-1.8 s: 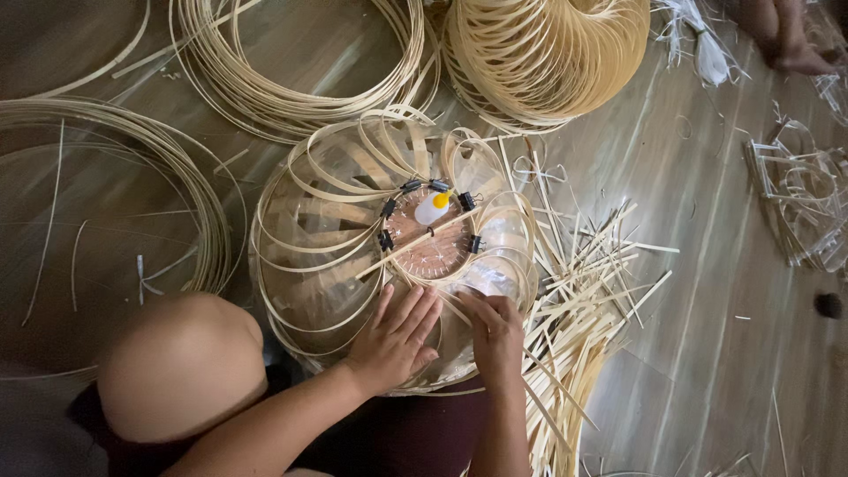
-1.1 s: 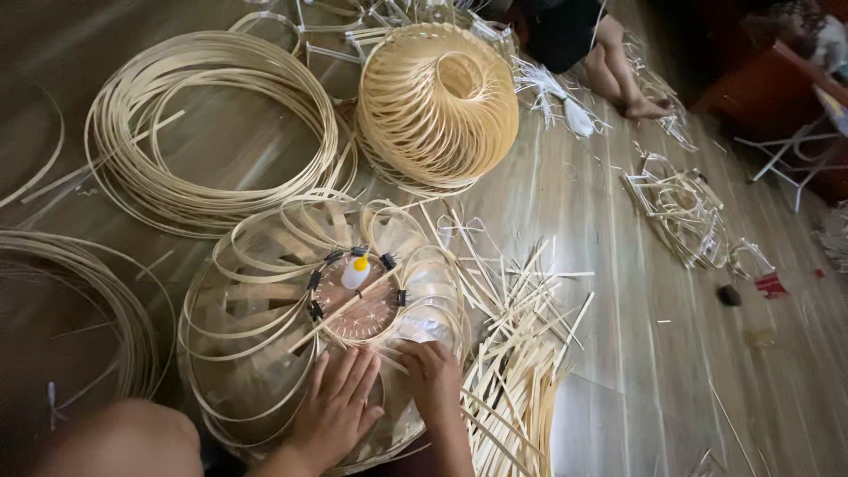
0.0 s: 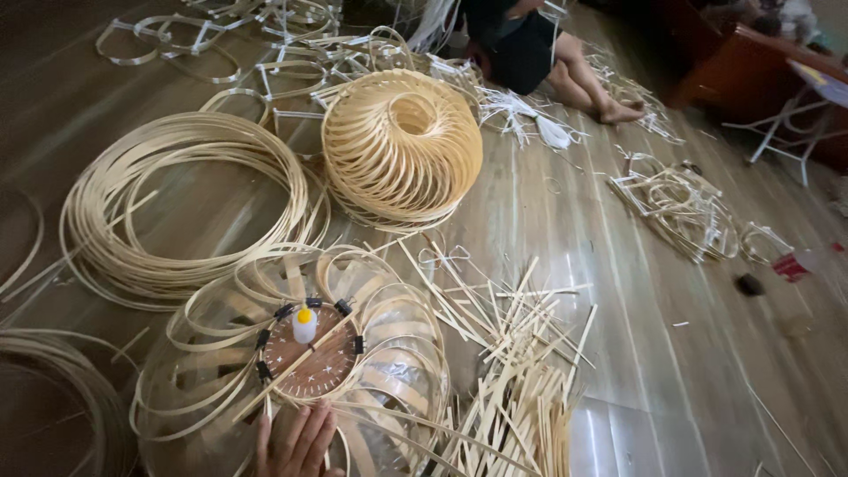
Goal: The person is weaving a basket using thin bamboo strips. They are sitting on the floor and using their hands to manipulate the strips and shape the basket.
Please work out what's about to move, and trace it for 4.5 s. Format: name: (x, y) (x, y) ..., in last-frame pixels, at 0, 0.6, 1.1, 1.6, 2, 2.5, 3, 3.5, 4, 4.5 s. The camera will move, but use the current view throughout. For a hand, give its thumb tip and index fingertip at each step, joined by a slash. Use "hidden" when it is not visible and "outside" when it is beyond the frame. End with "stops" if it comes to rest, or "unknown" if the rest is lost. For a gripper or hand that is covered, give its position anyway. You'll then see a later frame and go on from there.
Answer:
unfinished bamboo basket on round mold: (292, 371) (293, 365) (288, 359) (284, 356) (279, 355) (282, 355) (277, 356) (274, 334) stops
left hand: (346, 461)/(333, 408) (317, 455)/(314, 404) (324, 437)/(317, 385) (324, 433)/(316, 383) (322, 435)/(313, 383) (322, 437)/(315, 384) (323, 440)/(314, 385) (321, 425)/(314, 374) stops
right hand: (541, 414)/(546, 403) (562, 405)/(563, 395) (559, 420)/(558, 409) (480, 408)/(480, 398) (446, 399)/(446, 392) (373, 385)/(370, 375) (368, 382)/(361, 374) (369, 373)/(359, 366) (481, 367)/(475, 370) (481, 384)/(484, 380)

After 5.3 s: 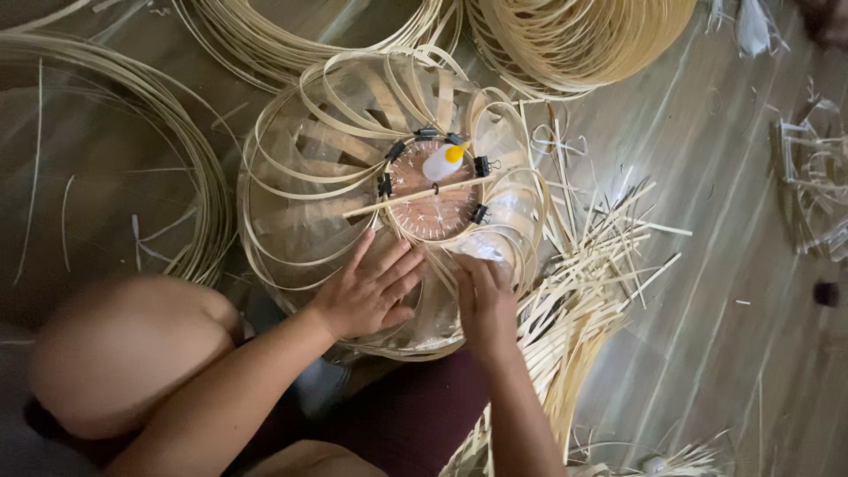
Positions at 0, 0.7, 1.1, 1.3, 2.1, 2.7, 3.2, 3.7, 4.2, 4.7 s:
unfinished bamboo basket on round mold: (395, 205) (388, 209) (388, 209) (387, 207) (386, 204) (385, 206) stops
right hand: (462, 274)/(461, 260) (452, 273)/(450, 261) (450, 272)/(450, 258) (469, 274)/(466, 255) (450, 257)/(443, 251) (449, 258)/(442, 250) (445, 256)/(454, 260) (445, 271)/(452, 271) (437, 283)/(442, 281) (438, 282)/(445, 287)

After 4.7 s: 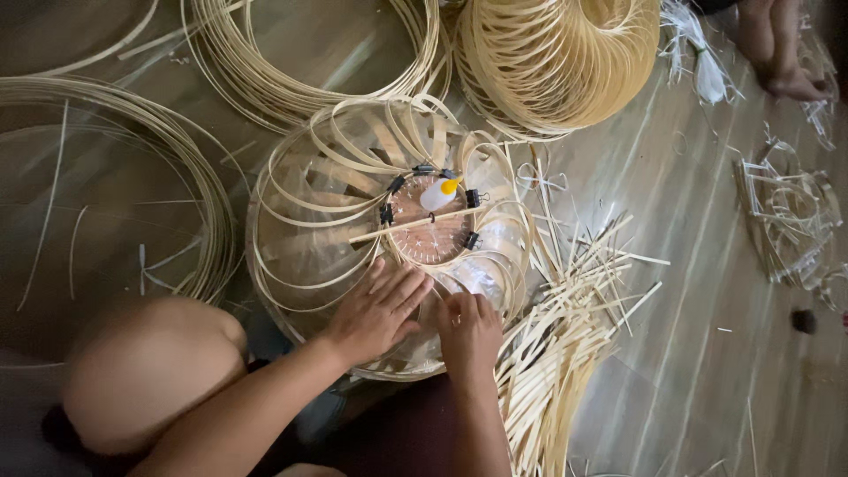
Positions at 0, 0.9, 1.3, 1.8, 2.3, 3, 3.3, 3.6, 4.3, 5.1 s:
unfinished bamboo basket on round mold: (392, 237) (381, 268) (393, 245) (396, 244) (392, 241) (387, 239) (389, 234) (391, 235) (389, 234) (384, 236)
left hand: (419, 327)/(428, 279) (404, 340)/(418, 297) (383, 312)/(409, 276) (389, 316)/(415, 279) (392, 316)/(416, 278) (392, 312)/(415, 277) (395, 308)/(411, 272) (390, 304)/(407, 270) stops
right hand: (443, 302)/(450, 306) (484, 312)/(502, 298) (461, 341)/(483, 326) (467, 351)/(479, 332) (434, 304)/(436, 298) (429, 305)/(462, 287) (454, 317)/(493, 293) (458, 328)/(490, 314) (424, 327)/(428, 315) (420, 333)/(428, 319)

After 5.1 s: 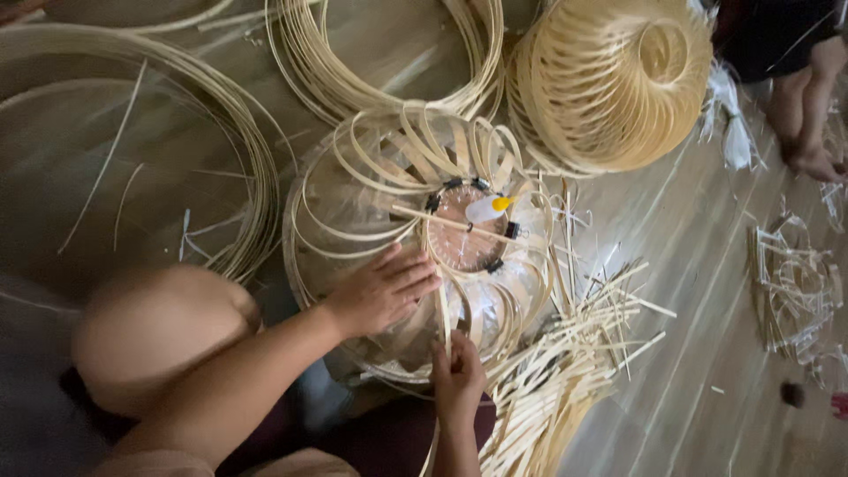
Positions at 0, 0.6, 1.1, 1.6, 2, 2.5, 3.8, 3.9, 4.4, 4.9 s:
unfinished bamboo basket on round mold: (421, 244) (420, 243) (418, 243) (419, 241) (419, 240) (417, 239) (417, 238) (416, 238) (415, 235) (410, 263)
left hand: (417, 306)/(440, 278) (417, 306)/(440, 278) (416, 308)/(437, 276) (417, 307)/(436, 275) (417, 309)/(436, 276) (416, 307)/(437, 274) (415, 307)/(437, 273) (415, 309)/(437, 274) (414, 307)/(436, 272) (417, 328)/(435, 283)
right hand: (437, 345)/(446, 332) (441, 349)/(449, 341) (447, 350)/(451, 340) (441, 334)/(450, 315) (441, 333)/(449, 315) (438, 332)/(447, 313) (454, 325)/(456, 305) (451, 321)/(456, 303) (449, 312)/(452, 296) (443, 327)/(449, 305)

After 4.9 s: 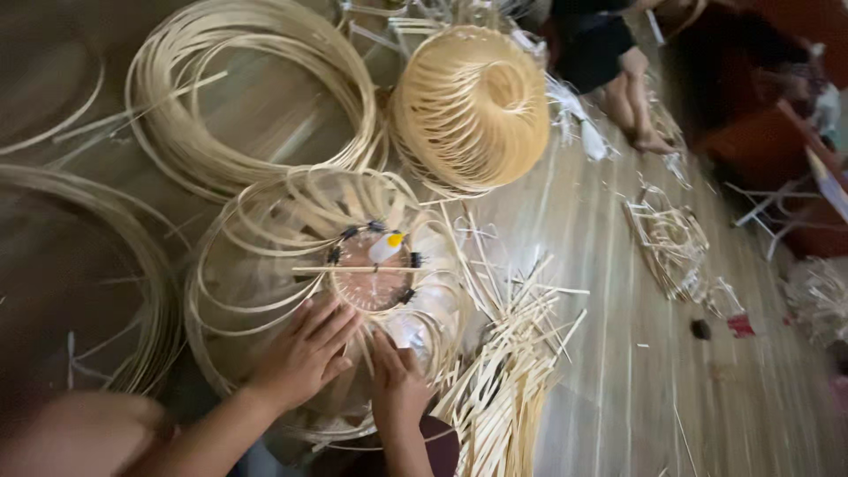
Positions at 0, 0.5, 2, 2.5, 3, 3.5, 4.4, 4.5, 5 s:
unfinished bamboo basket on round mold: (331, 302) (334, 302) (332, 282) (335, 283) (332, 302) (333, 291) (335, 283) stops
right hand: (379, 356)/(380, 332) (471, 404)/(497, 393) (374, 328)/(376, 318) (376, 324)/(378, 319) (379, 351)/(376, 325) (389, 338)/(388, 327) (381, 319)/(378, 314) stops

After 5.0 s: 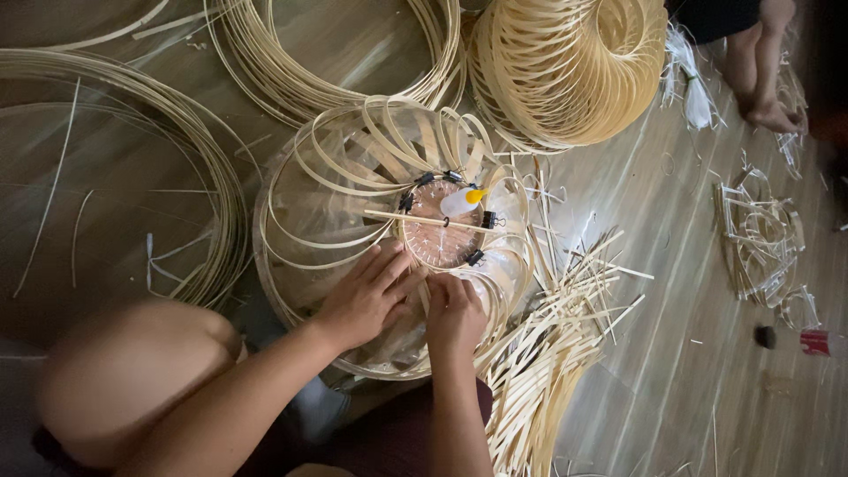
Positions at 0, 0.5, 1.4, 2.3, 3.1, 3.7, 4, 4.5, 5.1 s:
unfinished bamboo basket on round mold: (395, 238) (395, 256) (388, 260) (388, 240) (382, 235) (382, 234) (382, 233) (381, 234) (381, 242)
white glue bottle with yellow cap: (462, 201) (462, 201) (492, 229) (434, 293) (437, 289) (439, 290) (442, 291) (436, 289) (490, 254)
right hand: (438, 284)/(436, 278) (444, 285)/(446, 276) (475, 232)/(496, 229) (435, 298)/(456, 281) (443, 294)/(461, 280) (446, 292)/(462, 280) (448, 295)/(465, 282) (443, 294)/(460, 281) (494, 277)/(491, 258)

